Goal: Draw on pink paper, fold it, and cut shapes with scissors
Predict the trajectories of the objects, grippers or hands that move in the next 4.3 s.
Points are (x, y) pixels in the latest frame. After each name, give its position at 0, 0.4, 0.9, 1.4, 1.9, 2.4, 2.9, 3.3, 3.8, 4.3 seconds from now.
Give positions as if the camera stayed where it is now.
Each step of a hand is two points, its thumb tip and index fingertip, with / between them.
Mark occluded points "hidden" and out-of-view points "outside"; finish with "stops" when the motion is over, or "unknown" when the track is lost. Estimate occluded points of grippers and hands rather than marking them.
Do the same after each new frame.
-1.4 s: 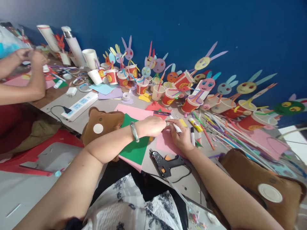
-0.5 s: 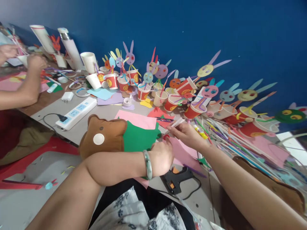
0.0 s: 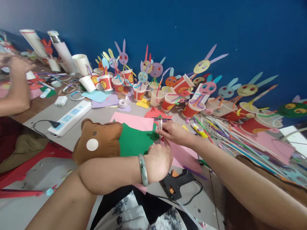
white marker pen: (160, 125) (159, 128) (161, 125) (165, 123) (168, 123) (187, 126) (176, 138) (186, 134) (179, 140) (176, 141)
small pink paper sheet: (183, 155) (183, 156) (183, 156) (183, 154) (184, 155) (179, 156) (172, 155) (174, 154) (173, 156) (170, 157)
small red paper template: (162, 139) (162, 141) (163, 140) (163, 139) (164, 138) (167, 133) (169, 134) (172, 134) (165, 142) (163, 143)
left hand: (163, 154)/(164, 141) (163, 153)/(164, 142) (163, 154)/(164, 141) (162, 153)/(165, 141) (163, 155)/(165, 142) (162, 145)/(161, 146) (163, 135)/(162, 139) (161, 133)/(160, 135) stops
right hand: (156, 130)/(162, 134) (155, 131)/(162, 136) (156, 129)/(163, 134) (159, 126)/(165, 131) (163, 127)/(168, 132) (177, 123)/(176, 123) (166, 139)/(167, 134) (174, 132)/(178, 127) (167, 144)/(168, 135) (164, 144)/(165, 137)

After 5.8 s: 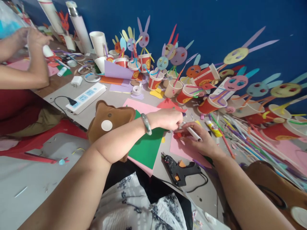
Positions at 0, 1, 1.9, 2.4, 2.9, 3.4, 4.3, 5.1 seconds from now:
white marker pen: (193, 134) (192, 135) (194, 134) (203, 131) (197, 134) (197, 136) (197, 143) (189, 147)
small pink paper sheet: (184, 149) (183, 148) (188, 150) (191, 149) (191, 150) (189, 151) (187, 151) (181, 149)
left hand: (172, 126)/(174, 131) (175, 131)/(177, 137) (173, 134)/(173, 138) (172, 134)/(175, 139) (175, 135)/(176, 140) (174, 135)/(175, 139) (174, 136)/(176, 140) (169, 133)/(174, 137)
right hand: (180, 136)/(183, 128) (179, 137)/(181, 130) (182, 133)/(183, 128) (191, 130)/(189, 130) (188, 135)/(188, 136) (186, 136)/(188, 139) (185, 140)/(188, 144) (178, 142)/(178, 143)

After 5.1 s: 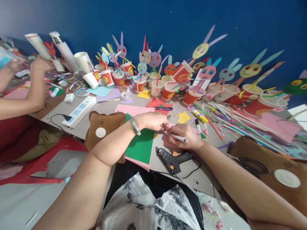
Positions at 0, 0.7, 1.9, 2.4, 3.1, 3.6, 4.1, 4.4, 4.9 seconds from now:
white marker pen: (178, 137) (181, 138) (182, 114) (172, 112) (163, 112) (161, 112) (164, 111) (165, 111) (167, 112)
small pink paper sheet: (171, 140) (172, 141) (178, 139) stops
right hand: (168, 134)/(169, 135) (170, 134)/(171, 137) (173, 115)/(173, 120) (164, 115)/(169, 122) (161, 122)/(162, 125) (163, 123)/(161, 125) (162, 120)/(162, 122) (163, 119)/(164, 122) (164, 119)/(166, 123)

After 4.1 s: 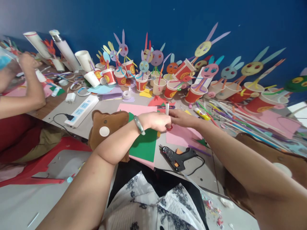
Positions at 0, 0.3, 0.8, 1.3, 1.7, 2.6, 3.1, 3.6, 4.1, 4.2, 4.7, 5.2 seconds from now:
white marker pen: (167, 110) (169, 110) (171, 111) (174, 111) (177, 112) (187, 123) (184, 122) (185, 120) (187, 120) (187, 120) (186, 121) (189, 120)
small pink paper sheet: (182, 136) (182, 136) (181, 136) (181, 137) (182, 137) (179, 136) (177, 134) (175, 134) (175, 134) (175, 133) (176, 134) (178, 132)
small red paper template: (169, 128) (170, 128) (169, 128) (169, 128) (169, 128) (170, 124) (169, 113) (166, 109) (165, 110) (165, 110) (164, 110) hidden
left hand: (163, 129)/(169, 132) (163, 129)/(168, 132) (163, 129)/(167, 132) (163, 129)/(168, 133) (163, 129)/(168, 132) (170, 130)/(171, 125) (166, 117)/(167, 114) (163, 111)/(165, 110) (162, 113)/(165, 111) (162, 113)/(165, 110) (162, 113)/(163, 112) (167, 112)/(169, 108)
right hand: (165, 118)/(165, 121) (166, 117)/(167, 120) (167, 118)/(169, 121) (169, 117)/(173, 122) (170, 117)/(173, 122) (185, 123)/(179, 118) (185, 127)/(177, 120) (183, 127)/(177, 119) (182, 128)/(179, 118) (182, 128)/(180, 118) (186, 128)/(180, 119) (188, 123)/(180, 119)

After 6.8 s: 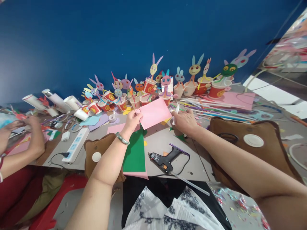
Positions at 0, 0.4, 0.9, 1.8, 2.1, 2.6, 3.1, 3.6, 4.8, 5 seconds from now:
white marker pen: (175, 115) (171, 115) (168, 115) (169, 118) (169, 119) (170, 114) (169, 114) (170, 115) stops
small pink paper sheet: (154, 113) (156, 114) (155, 115) (156, 111) (154, 105) (160, 121) (158, 121) (161, 124) stops
left hand: (142, 114)/(140, 115) (148, 119)/(145, 117) (156, 123)/(153, 122) (156, 123)/(156, 124) (140, 112)/(140, 113) (157, 127)/(158, 128) (160, 131)/(160, 128) (155, 133)/(155, 135) (156, 132)/(152, 135) (155, 132)/(152, 135)
right hand: (175, 119)/(172, 116) (169, 119)/(164, 109) (161, 127)/(161, 130) (164, 122)/(158, 117) (168, 120)/(165, 117) (173, 117)/(171, 116) (163, 129)/(161, 129) (170, 128)/(168, 131) (168, 132)/(170, 133) (168, 131)/(172, 133)

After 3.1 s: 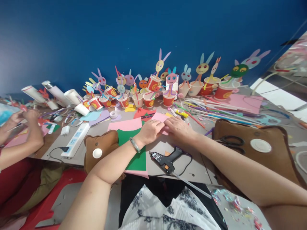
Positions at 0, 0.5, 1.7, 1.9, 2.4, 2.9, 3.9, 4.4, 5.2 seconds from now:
left hand: (163, 130)/(163, 127) (157, 132)/(157, 134) (158, 131)/(154, 134) (158, 131)/(154, 134) (158, 132)/(153, 135) (158, 132)/(152, 135) (158, 132)/(159, 135) (159, 138)/(162, 136) (159, 139)/(162, 137)
right hand: (166, 129)/(164, 128) (173, 128)/(171, 130) (171, 132)/(172, 133) (171, 131)/(174, 133) (171, 131)/(174, 133) (171, 132)/(175, 133) (171, 132)/(174, 133) (173, 129)/(175, 133) (174, 130)/(176, 133)

